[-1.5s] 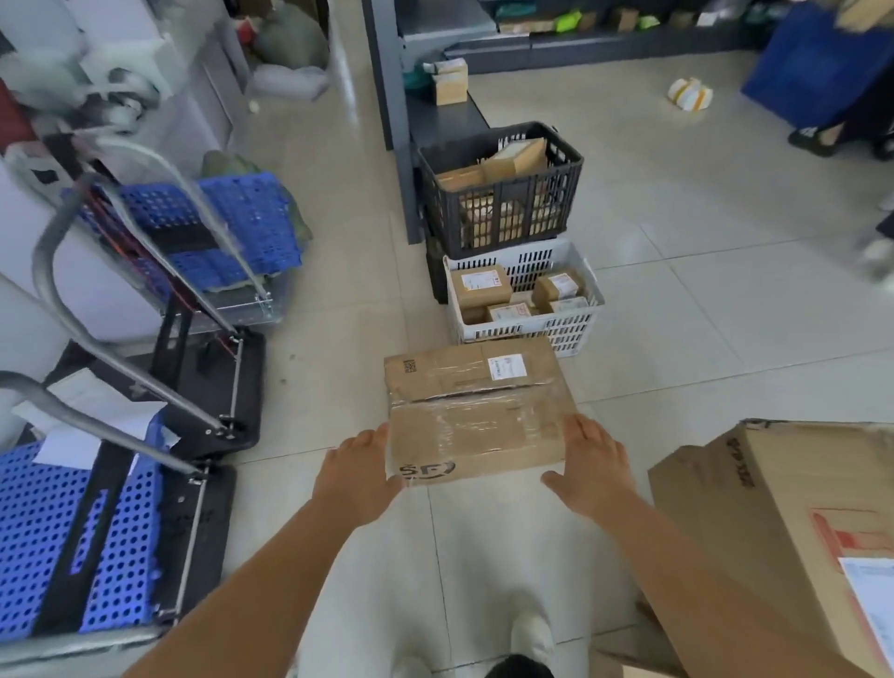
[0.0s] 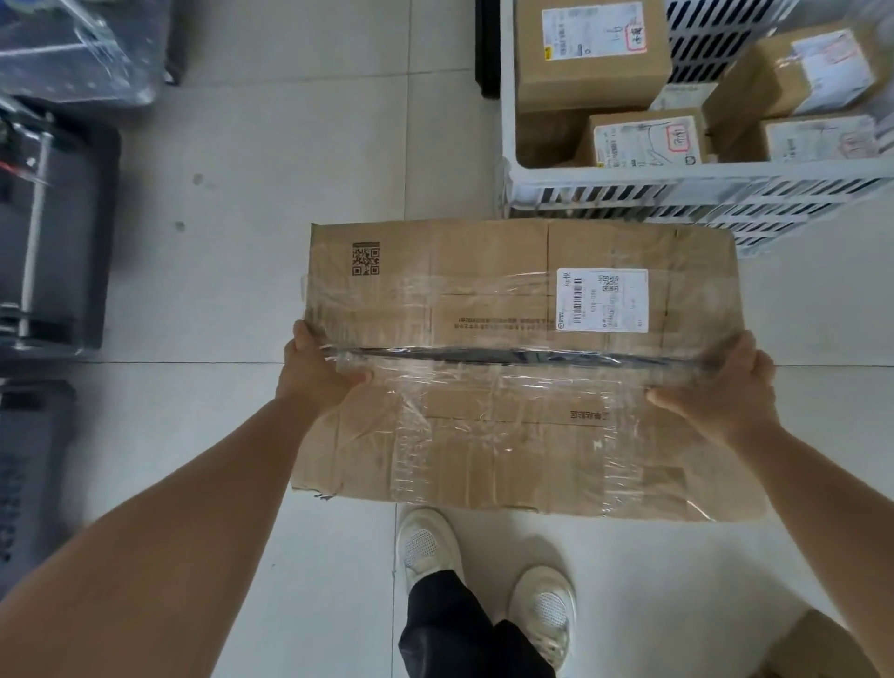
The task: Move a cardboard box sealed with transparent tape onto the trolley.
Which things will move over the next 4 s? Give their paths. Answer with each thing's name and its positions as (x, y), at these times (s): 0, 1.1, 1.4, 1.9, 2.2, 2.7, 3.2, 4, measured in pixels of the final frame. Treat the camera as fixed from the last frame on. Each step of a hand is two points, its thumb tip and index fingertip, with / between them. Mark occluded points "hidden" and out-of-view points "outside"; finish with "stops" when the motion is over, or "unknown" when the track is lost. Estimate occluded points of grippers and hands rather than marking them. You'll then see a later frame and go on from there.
cardboard box sealed with transparent tape: (525, 366) (366, 343) hidden hidden hidden hidden hidden hidden
left hand: (374, 372)/(321, 332) outside unknown
right hand: (648, 394)/(735, 335) outside unknown

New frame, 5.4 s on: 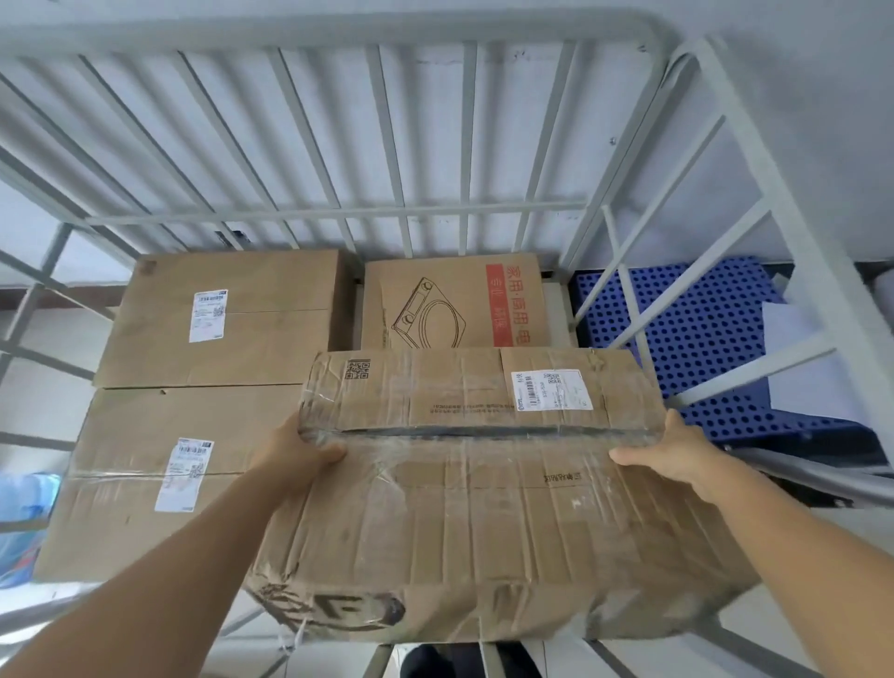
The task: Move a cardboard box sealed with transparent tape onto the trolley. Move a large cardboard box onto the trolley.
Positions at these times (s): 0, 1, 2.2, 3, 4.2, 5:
left hand: (344, 450)/(319, 425) (369, 480)/(339, 445) (397, 481)/(373, 425) (591, 518)/(611, 393) unknown
right hand: (609, 452)/(673, 409) (572, 470)/(617, 429) (553, 485)/(583, 421) (700, 573)/(811, 486) unknown

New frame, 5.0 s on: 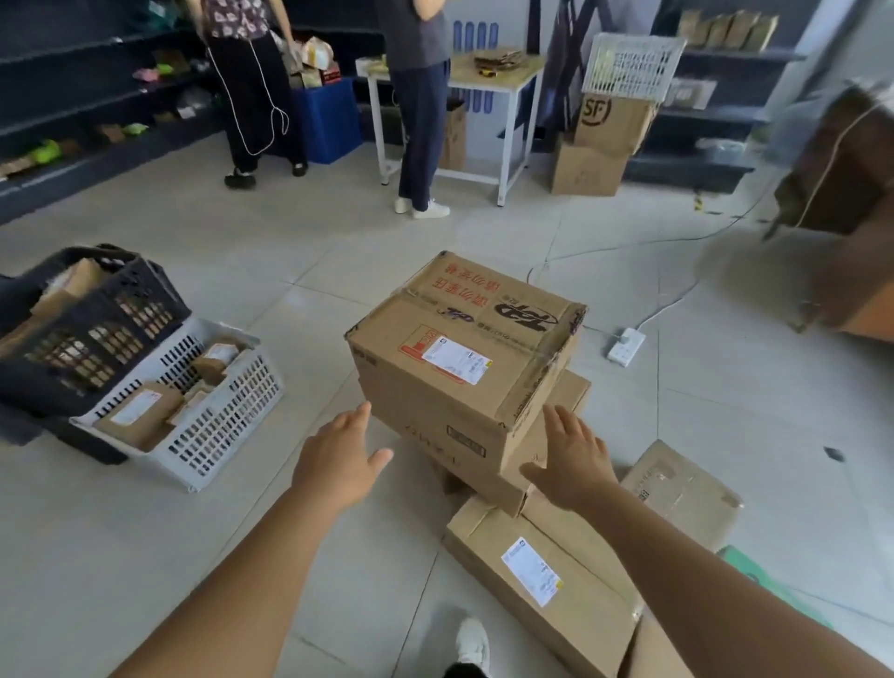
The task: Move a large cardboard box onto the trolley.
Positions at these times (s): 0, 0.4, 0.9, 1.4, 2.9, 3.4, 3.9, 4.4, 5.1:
large plain cardboard box: (524, 454) (524, 454) (524, 454) (524, 454) (524, 454) (524, 454) (524, 454) (475, 389) (472, 362)
cardboard box with TDP logo: (465, 343) (465, 343) (465, 345) (484, 357) (673, 591) (698, 598) stops
left hand: (389, 442)/(363, 392) (402, 355)/(385, 321) (395, 340)/(384, 308) (416, 344)/(407, 304) (598, 541)/(611, 489) (553, 460)/(568, 424) (427, 375)/(431, 345) (410, 365)/(395, 337) (405, 345)/(390, 316)
right hand: (522, 459)/(548, 397) (506, 398)/(540, 370) (504, 394)/(547, 384) (507, 405)/(555, 410) outside (606, 543)/(667, 543) (504, 436)/(550, 437) (517, 427)/(569, 436) (524, 403)/(577, 410)

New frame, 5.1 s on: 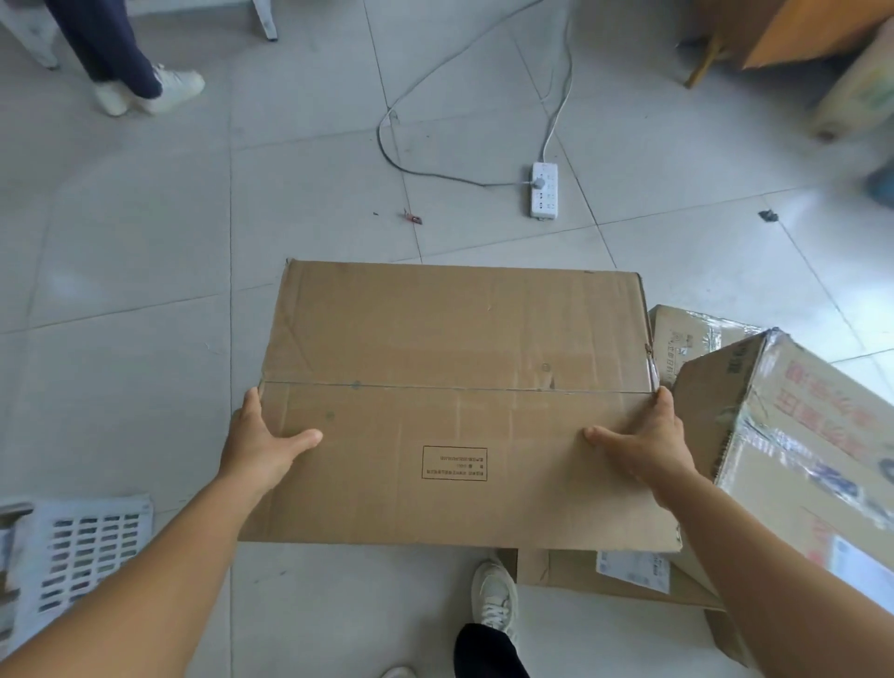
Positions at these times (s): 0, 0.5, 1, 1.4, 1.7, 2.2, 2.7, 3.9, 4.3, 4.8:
large plain cardboard box: (461, 398) (499, 360) outside hidden hidden hidden hidden hidden hidden hidden
left hand: (319, 431)/(247, 385) (241, 379)/(141, 281) (559, 371)/(419, 120) unknown
right hand: (585, 425)/(658, 386) (713, 468)/(871, 415) unknown

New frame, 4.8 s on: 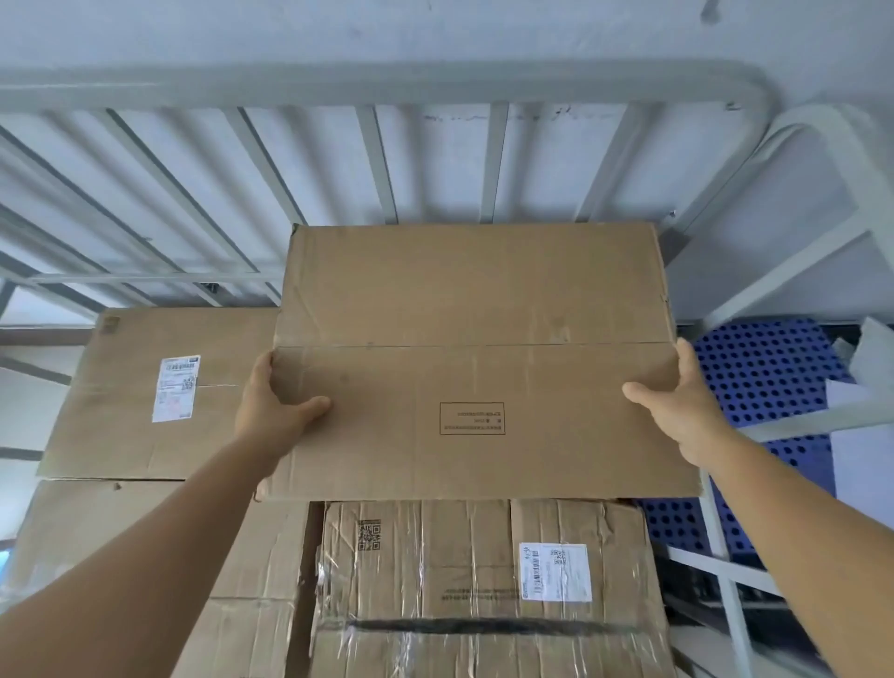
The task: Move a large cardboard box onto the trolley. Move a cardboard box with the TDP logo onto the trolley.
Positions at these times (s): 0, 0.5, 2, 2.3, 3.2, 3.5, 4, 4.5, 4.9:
large plain cardboard box: (475, 356) (484, 382) (493, 403) stops
left hand: (330, 403)/(278, 354) (357, 413)/(316, 370) (282, 576)/(224, 488) outside unknown
right hand: (624, 383)/(681, 337) (608, 401)/(656, 362) (477, 520)/(491, 414) outside/(317, 559) unknown

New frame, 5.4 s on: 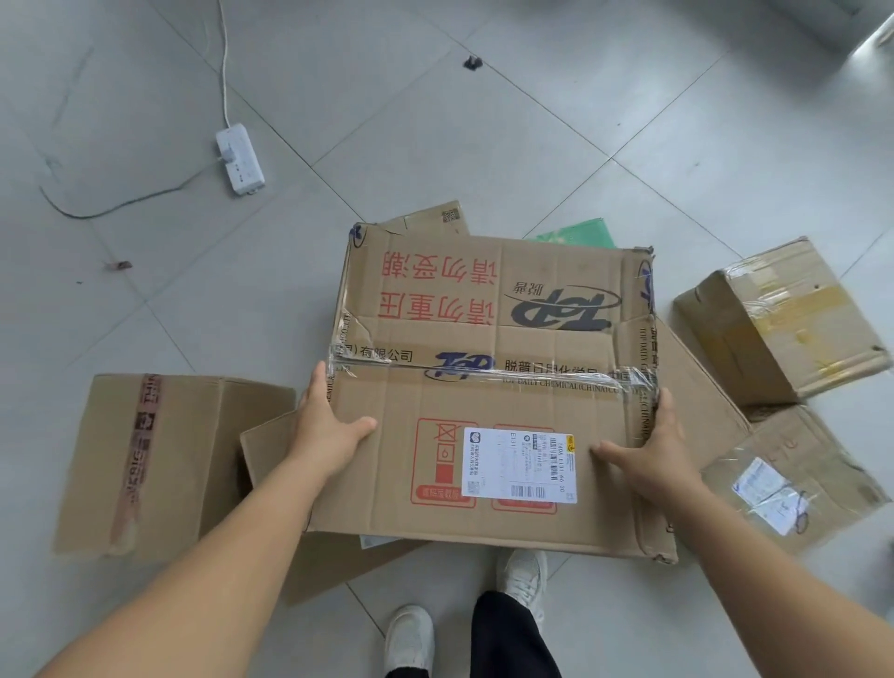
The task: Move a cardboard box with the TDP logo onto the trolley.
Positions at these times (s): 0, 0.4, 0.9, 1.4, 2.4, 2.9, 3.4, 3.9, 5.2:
cardboard box with TDP logo: (496, 389) (526, 388) hidden hidden hidden hidden hidden hidden hidden
left hand: (373, 417)/(317, 358) (346, 403)/(272, 313) unknown
right hand: (593, 446)/(662, 387) (667, 482)/(792, 409) unknown

